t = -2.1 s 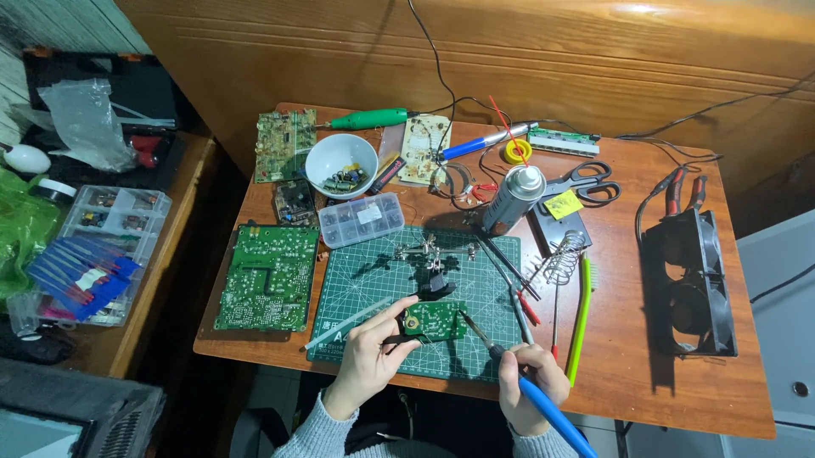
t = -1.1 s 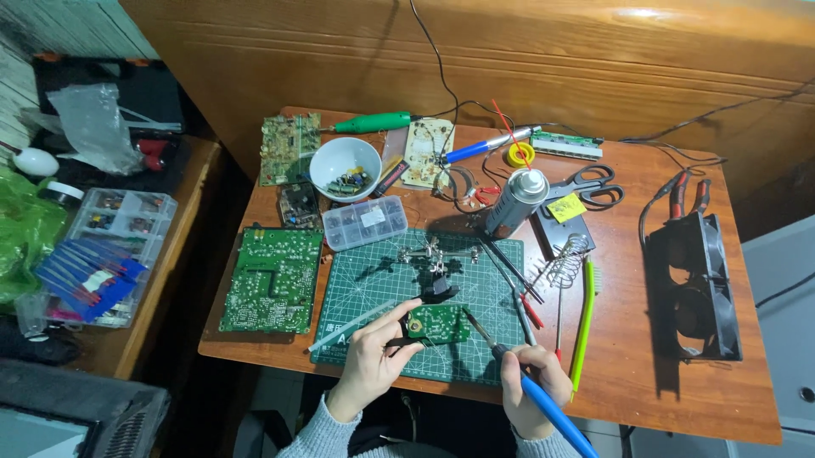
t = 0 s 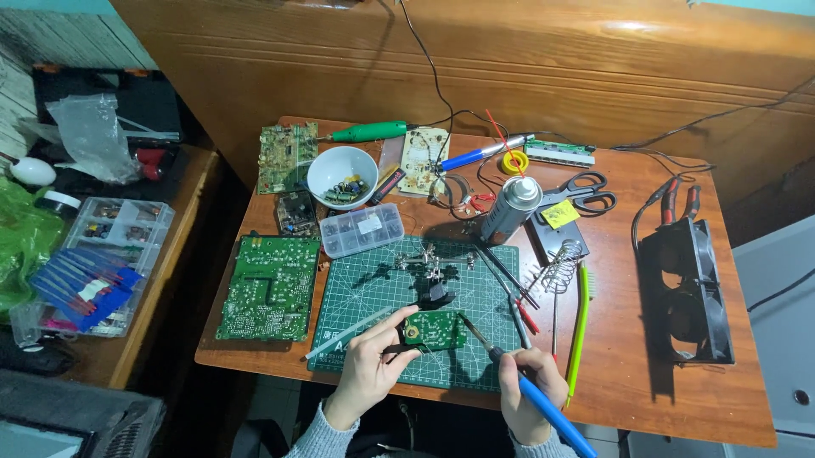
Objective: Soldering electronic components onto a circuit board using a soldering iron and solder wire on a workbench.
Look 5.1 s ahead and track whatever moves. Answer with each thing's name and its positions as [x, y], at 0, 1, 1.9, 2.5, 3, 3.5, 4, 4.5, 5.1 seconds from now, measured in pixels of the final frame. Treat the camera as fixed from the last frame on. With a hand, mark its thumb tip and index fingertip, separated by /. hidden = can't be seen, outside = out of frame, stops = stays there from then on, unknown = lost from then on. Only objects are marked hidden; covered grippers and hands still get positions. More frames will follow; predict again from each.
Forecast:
blue-handled soldering iron: [526, 385] [528, 385] [530, 386] [522, 386] [523, 388] [519, 389] [516, 389] [510, 389] [510, 391]
right hand: [506, 354]/[511, 364] [511, 354]/[517, 363] [513, 355]/[520, 368] [502, 354]/[506, 363] [504, 356]/[510, 369] [495, 358]/[504, 365] [490, 360]/[501, 363] [487, 361]/[497, 365] [488, 362]/[494, 372]

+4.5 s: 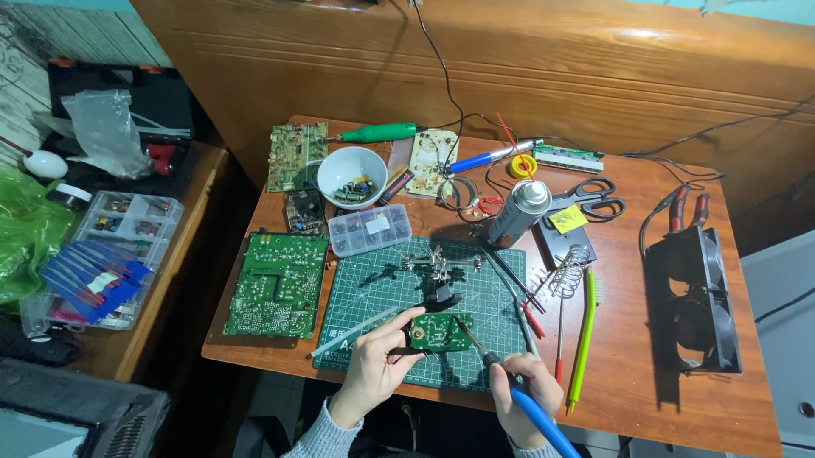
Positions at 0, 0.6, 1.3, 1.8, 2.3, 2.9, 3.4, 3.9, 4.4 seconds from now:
left hand: [424, 353]/[390, 364] [424, 352]/[390, 365] [424, 354]/[390, 363] [424, 355]/[388, 364] [419, 352]/[391, 361] [420, 347]/[410, 309] [418, 345]/[398, 342] stops
right hand: [494, 364]/[503, 368] [494, 365]/[500, 375] [493, 365]/[499, 372] [495, 366]/[501, 376] [526, 374]/[530, 376] [511, 385]/[512, 385] [515, 375]/[514, 378] [523, 364]/[522, 361] [532, 373]/[532, 377]

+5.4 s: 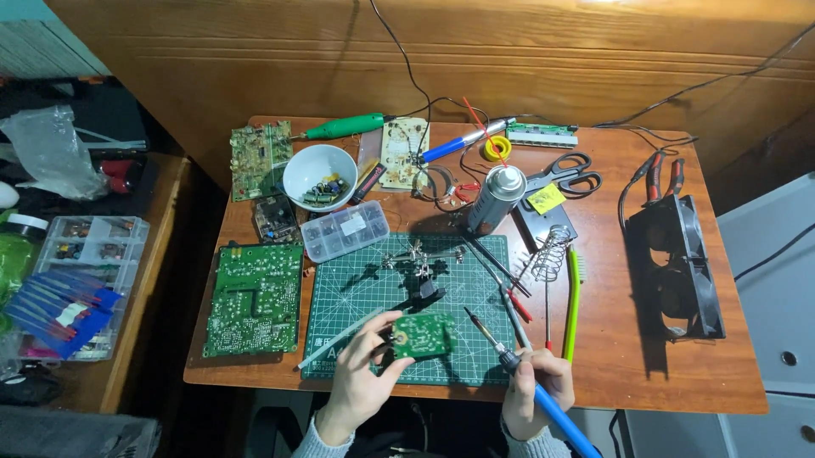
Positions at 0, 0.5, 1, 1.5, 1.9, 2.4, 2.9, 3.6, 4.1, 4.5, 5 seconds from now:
blue-handled soldering iron: [531, 384] [531, 381] [537, 382] [534, 383] [534, 383] [533, 384] [535, 383] [509, 373] stops
left hand: [410, 360]/[386, 349] [415, 355]/[387, 353] [439, 386]/[439, 367] [450, 367]/[450, 348] [452, 364]/[453, 345] [450, 363]/[453, 349] [434, 361]/[437, 345] [400, 344]/[405, 328] [401, 345]/[404, 328] [399, 345]/[401, 326] [416, 347]/[389, 342]
right hand: [525, 364]/[527, 369] [527, 363]/[527, 365] [530, 366]/[532, 367] [531, 366]/[533, 367] [530, 365]/[531, 368] [528, 365]/[531, 368] [531, 364]/[533, 367] [499, 349]/[499, 361] [491, 347]/[493, 359] stops

